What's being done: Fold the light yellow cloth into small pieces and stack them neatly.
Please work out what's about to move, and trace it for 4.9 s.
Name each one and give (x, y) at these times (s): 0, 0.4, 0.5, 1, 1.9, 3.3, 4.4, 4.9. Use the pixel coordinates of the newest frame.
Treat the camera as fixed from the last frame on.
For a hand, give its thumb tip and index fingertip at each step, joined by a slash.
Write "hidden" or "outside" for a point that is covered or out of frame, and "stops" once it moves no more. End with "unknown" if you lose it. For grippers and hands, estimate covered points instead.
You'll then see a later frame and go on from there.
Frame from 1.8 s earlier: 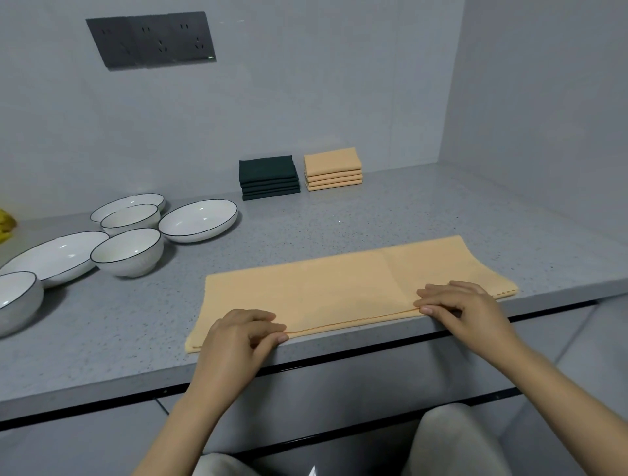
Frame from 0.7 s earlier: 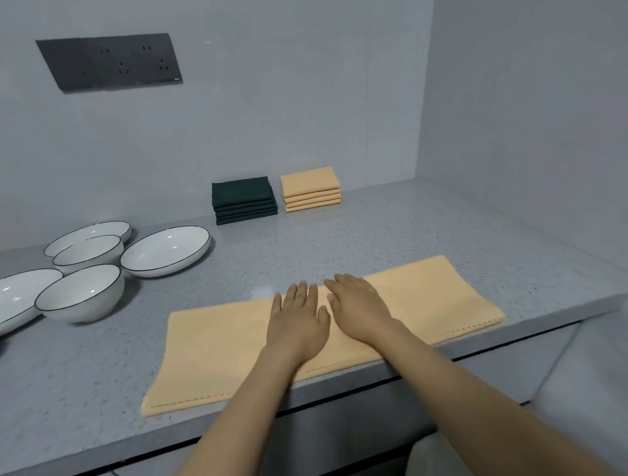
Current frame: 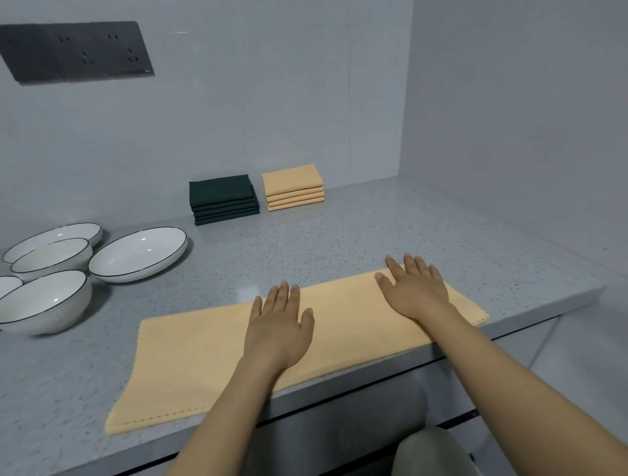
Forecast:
light yellow cloth: (304, 332) (310, 334) (310, 332) (304, 330) (321, 328) (372, 314) (332, 309) (318, 311)
left hand: (306, 304)/(294, 278) (306, 305)/(296, 279) (301, 306)/(294, 279) (204, 335)/(196, 306) (172, 346)/(155, 351) (335, 287)/(324, 306) (289, 305)/(286, 298) (285, 308)/(283, 290)
right hand: (380, 274)/(390, 254) (321, 294)/(319, 272) (317, 297)/(318, 274) (314, 297)/(314, 273) (241, 357)/(239, 295) (345, 302)/(344, 299) (361, 307)/(348, 311) (342, 280)/(329, 278)

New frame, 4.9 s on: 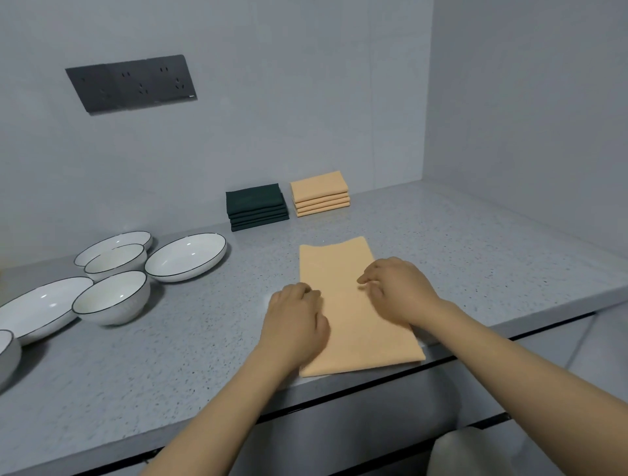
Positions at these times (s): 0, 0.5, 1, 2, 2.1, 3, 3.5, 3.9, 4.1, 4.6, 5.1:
light yellow cloth: (348, 306) (348, 304) (349, 306) (348, 294) (346, 287) (354, 319) (352, 318) (350, 321) (347, 320) (348, 313) (346, 307)
left hand: (319, 302)/(317, 287) (337, 323)/(323, 292) (313, 282)/(323, 272) (305, 277)/(301, 278) (302, 273)/(301, 273) (316, 301)/(317, 286) (342, 304)/(326, 280) (329, 315)/(321, 289) (326, 315)/(328, 294) (351, 355)/(359, 331) (324, 315)/(313, 331)
right hand: (370, 278)/(358, 276) (363, 313)/(367, 283) (376, 275)/(362, 265) (376, 271)/(378, 267) (375, 267)/(377, 261) (371, 290)/(366, 277) (353, 298)/(344, 277) (369, 301)/(371, 276) (363, 308)/(354, 296) (361, 346)/(353, 339) (369, 330)/(384, 327)

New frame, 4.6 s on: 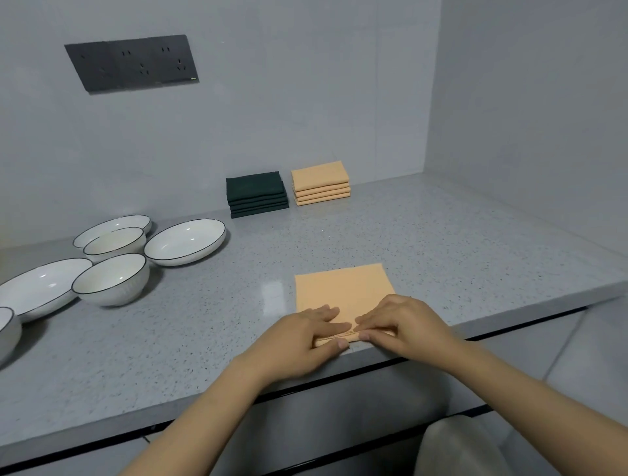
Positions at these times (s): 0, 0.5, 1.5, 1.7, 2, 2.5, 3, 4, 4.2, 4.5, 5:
light yellow cloth: (345, 299) (343, 294) (339, 291) (338, 291) (338, 288) (324, 236) (318, 189) (320, 185) (319, 186) (322, 177) (319, 154)
left hand: (347, 340)/(355, 318) (321, 301)/(310, 317) (307, 271)/(299, 276) (299, 273)/(288, 277) (295, 268)/(289, 278) (287, 239)/(286, 222) (306, 189)/(301, 185) (321, 182)/(297, 192) (322, 184)/(297, 189) (321, 168)/(301, 175) (314, 158)/(304, 153)
right hand: (357, 331)/(349, 325) (365, 317)/(379, 314) (370, 263)/(376, 260) (373, 264)/(380, 264) (379, 260)/(379, 261) (350, 217)/(356, 219) (330, 190)/(334, 183) (330, 178)/(339, 178) (330, 180)/(339, 179) (332, 176)/(339, 169) (325, 151)/(327, 158)

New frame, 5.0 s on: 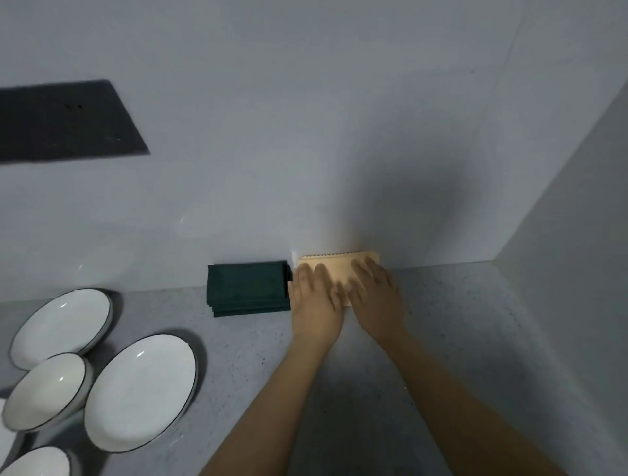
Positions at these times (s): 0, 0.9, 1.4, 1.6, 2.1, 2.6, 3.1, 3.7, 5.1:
light yellow cloth: (339, 273) (338, 305) (339, 300) (340, 302) (341, 399) (337, 395) (339, 389) (348, 389) (335, 283)
left hand: (329, 285)/(316, 262) (311, 336)/(296, 319) (313, 321)/(300, 298) (310, 325)/(312, 306) (327, 443)/(312, 398) (305, 408)/(303, 407) (306, 373)/(292, 379) (338, 375)/(341, 374) (307, 280)/(300, 255)
right hand: (348, 283)/(351, 266) (373, 336)/(376, 335) (371, 316)/(378, 307) (374, 323)/(375, 310) (363, 436)/(373, 398) (378, 415)/(378, 405) (381, 383)/(386, 387) (377, 377)/(382, 376) (367, 275)/(376, 273)

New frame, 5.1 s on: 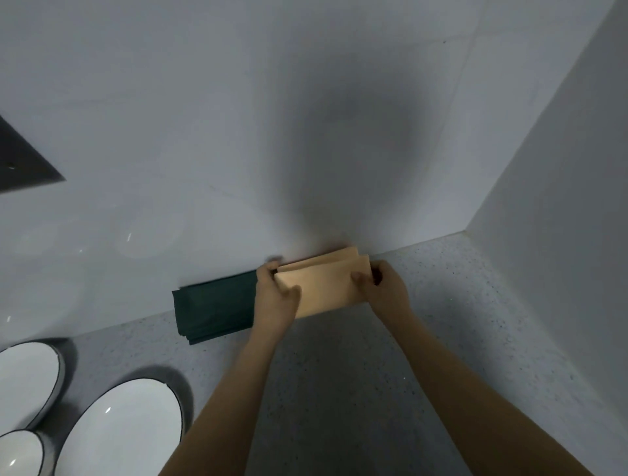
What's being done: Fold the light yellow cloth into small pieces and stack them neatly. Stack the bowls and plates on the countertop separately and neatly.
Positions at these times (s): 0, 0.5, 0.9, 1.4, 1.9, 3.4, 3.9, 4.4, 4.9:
light yellow cloth: (324, 287) (324, 277) (325, 277) (322, 279) (323, 273) (325, 273) (328, 269) stops
left hand: (292, 286)/(280, 260) (300, 277)/(284, 253) (318, 282)/(304, 281) (318, 285)/(288, 271) (320, 284)/(295, 268) (328, 312)/(306, 275) (301, 373)/(282, 343) outside outside
right hand: (354, 270)/(362, 266) (349, 258)/(359, 252) (348, 270)/(355, 259) (345, 276)/(351, 259) (343, 271)/(355, 251) (341, 292)/(347, 256) (331, 372)/(329, 338) outside outside

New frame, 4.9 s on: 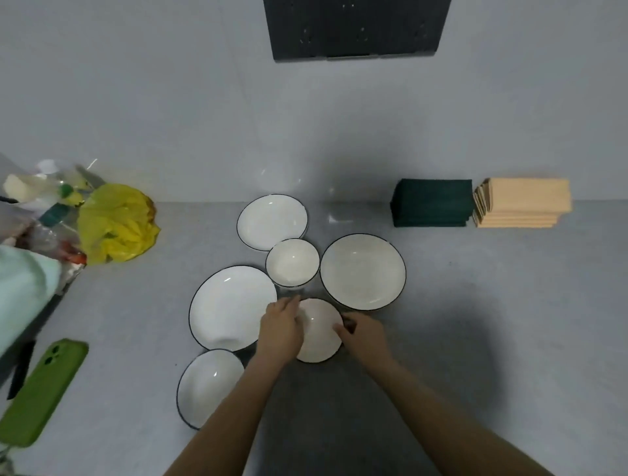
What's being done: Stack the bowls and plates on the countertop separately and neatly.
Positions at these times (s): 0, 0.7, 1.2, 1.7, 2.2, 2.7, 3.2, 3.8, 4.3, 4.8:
white black-rimmed bowl: (315, 330) (275, 246) (270, 243) (246, 261) (246, 261) (246, 261) (276, 271) (300, 242) (355, 217) (363, 217)
white black-rimmed bowl: (209, 387) (209, 387) (209, 387) (211, 389) (222, 366) (281, 250) (289, 254) (307, 221) (361, 195) (369, 193)
white black-rimmed bowl: (292, 262) (292, 262) (292, 262) (292, 262) (292, 262) (292, 262) (292, 290) (306, 258) (355, 227) (362, 222)
left hand: (295, 314)/(296, 290) (265, 242)/(269, 233) (269, 248)/(274, 242) (215, 344)/(215, 334) (190, 356)/(206, 335) (256, 239)/(258, 235) (265, 242)/(271, 255) (282, 208)/(289, 219) (341, 184)/(342, 192) (335, 233)/(334, 240)
right hand: (335, 323)/(339, 317) (314, 242)/(317, 247) (312, 245)/(315, 256) (247, 342)/(260, 343) (258, 358)/(260, 362) (314, 242)/(315, 255) (315, 244)/(316, 261) (330, 212)/(328, 227) (385, 187)/(381, 206) (386, 242)/(381, 245)

